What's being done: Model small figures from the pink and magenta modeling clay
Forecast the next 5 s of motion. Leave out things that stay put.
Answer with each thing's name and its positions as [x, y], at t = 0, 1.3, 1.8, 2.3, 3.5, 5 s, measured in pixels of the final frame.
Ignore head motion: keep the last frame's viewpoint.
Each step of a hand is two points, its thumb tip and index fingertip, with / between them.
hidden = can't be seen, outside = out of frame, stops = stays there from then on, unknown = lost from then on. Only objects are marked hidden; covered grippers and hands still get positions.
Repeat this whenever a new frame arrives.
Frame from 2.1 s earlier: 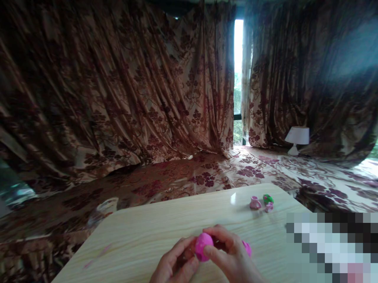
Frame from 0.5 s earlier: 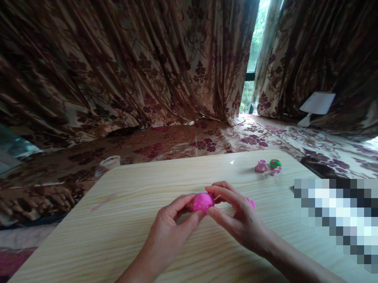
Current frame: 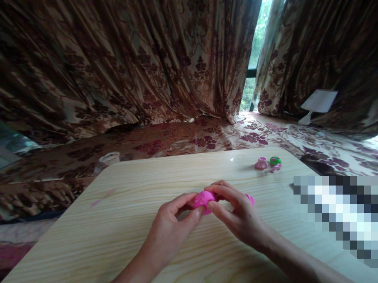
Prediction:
left hand: [202, 208]/[205, 193] [203, 209]/[203, 197] [200, 203]/[196, 186] [203, 208]/[203, 198] [205, 210]/[209, 199] [204, 210]/[205, 197]
right hand: [210, 206]/[205, 194] [210, 210]/[205, 203] [209, 211]/[206, 195] [210, 209]/[207, 206] [213, 205]/[212, 208] [210, 211]/[209, 210]

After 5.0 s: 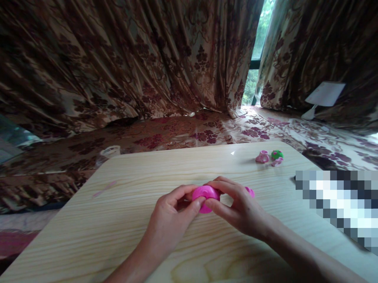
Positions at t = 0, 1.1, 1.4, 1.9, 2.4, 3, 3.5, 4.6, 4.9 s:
magenta clay piece, rounded and dish-like: [206, 198] [205, 207] [200, 199] [201, 203] [206, 204] [204, 203] [204, 198] stops
left hand: [203, 201]/[205, 189] [209, 207]/[214, 200] [203, 199]/[205, 186] [203, 200]/[206, 193] [205, 205]/[208, 199] [206, 203]/[211, 195] [204, 202]/[208, 191] [202, 196]/[207, 193] [204, 199]/[207, 191]
right hand: [210, 203]/[209, 201] [209, 200]/[207, 203] [211, 197]/[206, 183] [210, 196]/[203, 194] [210, 197]/[207, 203] [210, 202]/[207, 200] [211, 196]/[209, 196] [211, 194]/[206, 187] [212, 193]/[212, 201]

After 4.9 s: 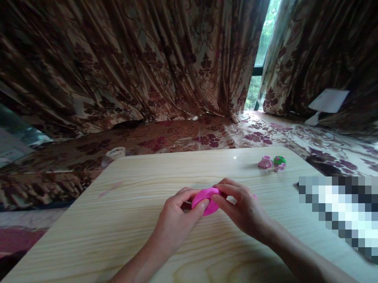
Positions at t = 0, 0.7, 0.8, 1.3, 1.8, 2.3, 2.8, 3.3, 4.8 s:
magenta clay piece, rounded and dish-like: [206, 200] [207, 199] [207, 200] [205, 202] [187, 190] [178, 192] stops
magenta clay lump, oblong: [255, 197] [255, 197] [255, 197] [255, 197] [255, 197] [207, 190] [201, 206] hidden hidden
left hand: [207, 201]/[210, 194] [205, 198]/[206, 190] [204, 198]/[207, 190] [205, 199]/[208, 190] [187, 185]/[188, 180] [203, 186]/[216, 190] [199, 174]/[221, 167] [193, 184]/[209, 170] [193, 204]/[204, 181]
right hand: [215, 196]/[215, 204] [214, 201]/[216, 207] [214, 200]/[219, 208] [213, 202]/[219, 211] [248, 176]/[243, 174] [210, 194]/[204, 187] [198, 205]/[193, 172] [182, 225]/[176, 182] outside/[169, 221]

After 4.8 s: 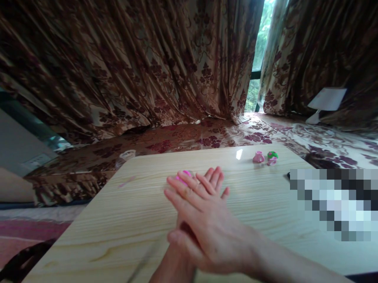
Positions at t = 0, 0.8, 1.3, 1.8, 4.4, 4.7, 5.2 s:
left hand: [191, 183]/[199, 169] [183, 178]/[202, 165] [188, 184]/[196, 167] [185, 181]/[196, 167] [193, 181]/[208, 168] [192, 178]/[207, 166] [211, 162]/[230, 160]
right hand: [180, 228]/[173, 188] [181, 238]/[166, 205] [182, 222]/[173, 188] [192, 210]/[180, 184] [184, 236]/[176, 191] [178, 250]/[164, 209] [207, 175]/[200, 155]

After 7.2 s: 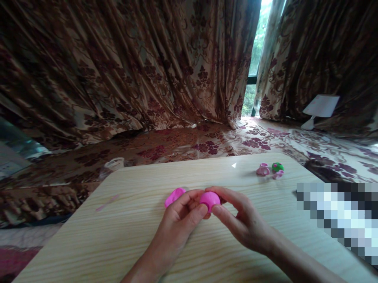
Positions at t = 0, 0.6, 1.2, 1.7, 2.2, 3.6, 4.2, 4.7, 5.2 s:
magenta clay lump, oblong: [210, 201] [206, 197] [213, 204] [213, 210] [213, 208] [214, 213] stops
left hand: [206, 205]/[210, 193] [206, 203]/[208, 194] [209, 205]/[215, 200] [211, 208]/[219, 202] [213, 208]/[218, 205] [210, 206]/[214, 221] [212, 209]/[215, 219] [210, 209]/[213, 225] [211, 208]/[213, 228]
right hand: [215, 211]/[206, 195] [210, 202]/[201, 195] [213, 221]/[209, 194] [213, 228]/[206, 201] [214, 225]/[208, 202] [212, 230]/[209, 200] [213, 228]/[207, 207] [212, 234]/[208, 208] [212, 230]/[212, 217]

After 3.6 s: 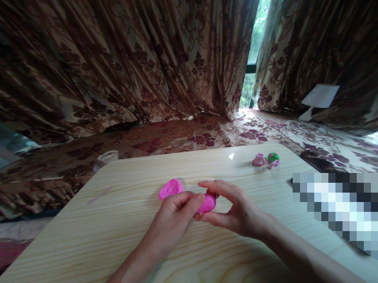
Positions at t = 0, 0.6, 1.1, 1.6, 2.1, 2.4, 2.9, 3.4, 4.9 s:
left hand: [202, 197]/[206, 210] [205, 199]/[208, 209] [203, 199]/[206, 215] [203, 198]/[206, 217] [203, 199]/[205, 217] [203, 199]/[204, 216] [203, 199]/[207, 201] [203, 200]/[207, 204] [163, 180]/[170, 170]
right hand: [204, 220]/[202, 190] [205, 218]/[200, 198] [204, 223]/[200, 198] [204, 219]/[204, 207] [205, 222]/[201, 193] [206, 222]/[201, 194] [207, 214]/[202, 195] [206, 216]/[201, 194] [192, 228]/[193, 199]

